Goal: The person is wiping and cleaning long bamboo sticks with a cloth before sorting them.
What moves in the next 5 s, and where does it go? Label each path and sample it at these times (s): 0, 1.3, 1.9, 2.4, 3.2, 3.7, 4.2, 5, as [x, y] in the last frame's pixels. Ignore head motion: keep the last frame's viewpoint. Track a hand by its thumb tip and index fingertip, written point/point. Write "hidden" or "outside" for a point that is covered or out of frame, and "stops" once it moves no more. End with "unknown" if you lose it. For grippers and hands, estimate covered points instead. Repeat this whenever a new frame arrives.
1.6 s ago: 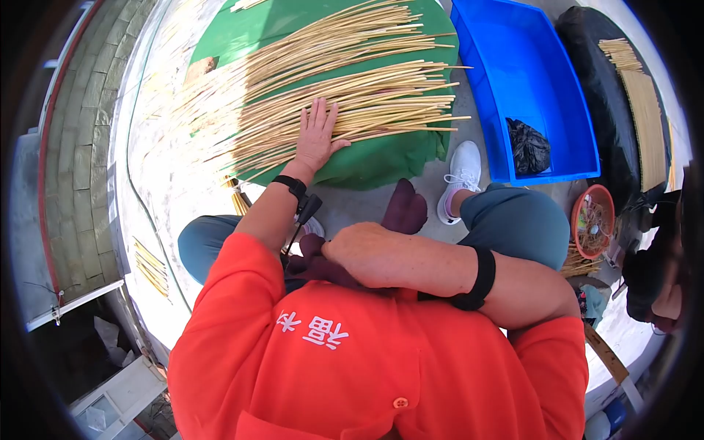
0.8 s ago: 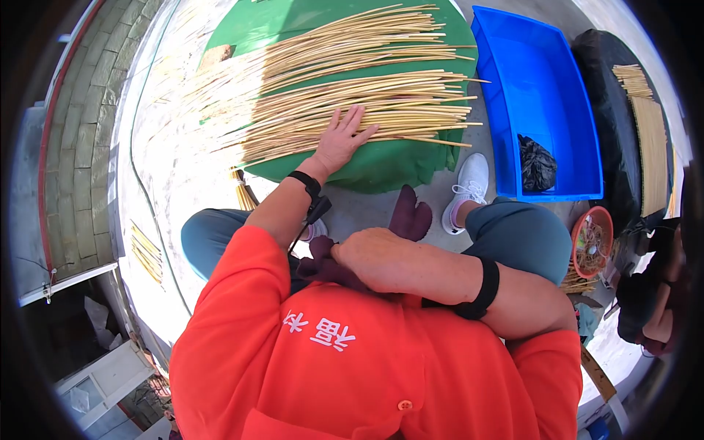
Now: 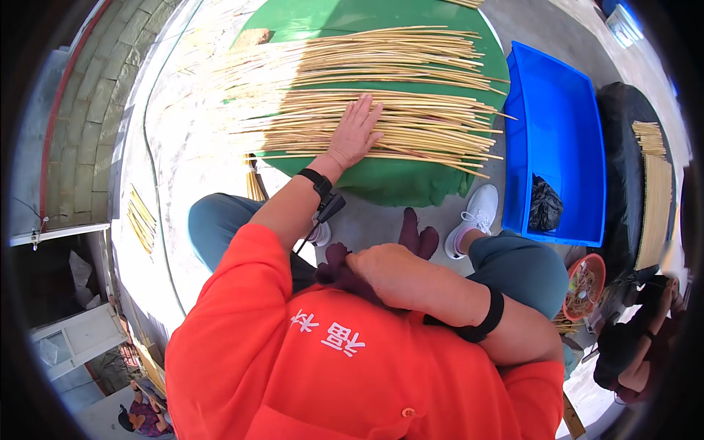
maroon cloth: [350, 275] [349, 253] [350, 222] [395, 184] [550, 141] [584, 141] [463, 153] [403, 283]
small bunch of bamboo sticks: hidden [333, 60] [320, 66] [344, 49] [417, 90] [337, 39] [363, 76] [365, 112]
left hand: [381, 132]/[382, 103] [311, 56]/[318, 51] [319, 75]/[314, 66] [342, 59]/[327, 53] [338, 97]/[320, 91] [303, 60]/[297, 77] [308, 88]/[294, 83] [331, 122]/[327, 114]
right hand: [369, 275]/[361, 268] [362, 247]/[360, 245] [357, 216]/[341, 204] [380, 161]/[375, 162] [600, 113]/[585, 101] [564, 118]/[578, 107] [635, 222]/[613, 168] [425, 279]/[408, 274]

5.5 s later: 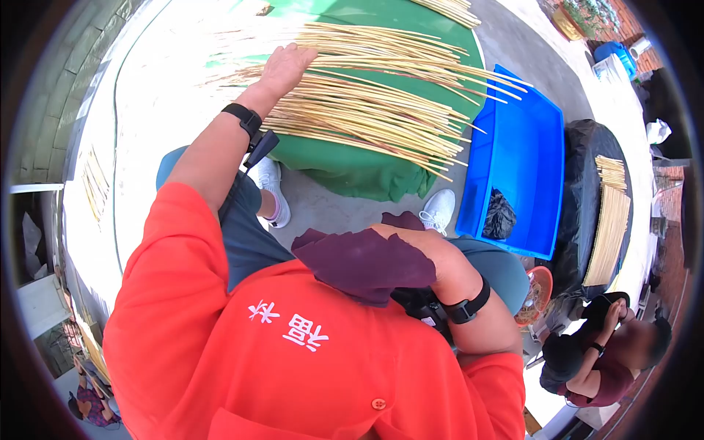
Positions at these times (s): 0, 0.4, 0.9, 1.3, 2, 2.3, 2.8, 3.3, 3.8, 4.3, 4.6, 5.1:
maroon cloth: [363, 262] [357, 254] [345, 255] [344, 238] [351, 197] [353, 191] [388, 150] [434, 168] [557, 176] [483, 231] [362, 276] [362, 268]
small bunch of bamboo sticks: [363, 64] [349, 100] hidden hidden hidden hidden hidden hidden hidden hidden hidden hidden
thin bunch of bamboo sticks: hidden hidden hidden hidden [348, 65] [350, 65] [406, 58] [476, 159] [442, 91] [360, 86] [348, 97] hidden
left hand: [300, 60]/[308, 56] [302, 91]/[308, 79] [305, 96]/[310, 79] [308, 62]/[313, 51] [315, 55]/[320, 51] [312, 53]/[317, 49] [369, 50]/[352, 47] [394, 155]/[357, 154] [233, 67]/[205, 81] [298, 77]/[281, 78] [295, 90]/[290, 86] [283, 72]/[288, 61]
right hand: [350, 271]/[337, 268] [342, 263]/[331, 265] [331, 258]/[324, 263] [333, 245]/[322, 243] [351, 210]/[329, 179] [359, 206]/[345, 174] [419, 128]/[396, 130] [457, 137]/[442, 136] [611, 185]/[604, 173] [479, 257]/[470, 213] [365, 296]/[363, 295] [360, 288]/[353, 280]

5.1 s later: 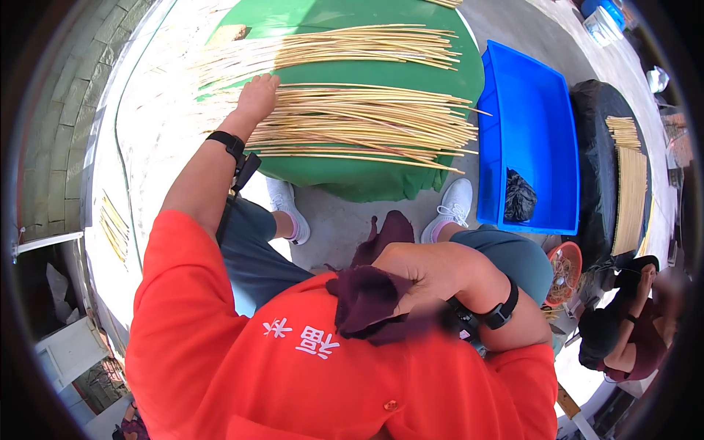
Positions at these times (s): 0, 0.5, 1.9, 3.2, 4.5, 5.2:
maroon cloth: [372, 295] [381, 204] [362, 181] [357, 183] [460, 187] [593, 189]
fanned bunch of bamboo sticks: hidden hidden [328, 56] [335, 39] [506, 144] [295, 35]
left hand: [272, 93]/[274, 81] [302, 66]/[304, 50] [303, 58]/[312, 46] [299, 41]/[305, 36] [411, 166]/[374, 176] [254, 64]/[248, 49]
right hand: [370, 316]/[366, 305] [377, 227]/[374, 226] [361, 216]/[347, 203] [351, 179]/[341, 188] [485, 135]/[473, 132] [645, 176]/[630, 177]

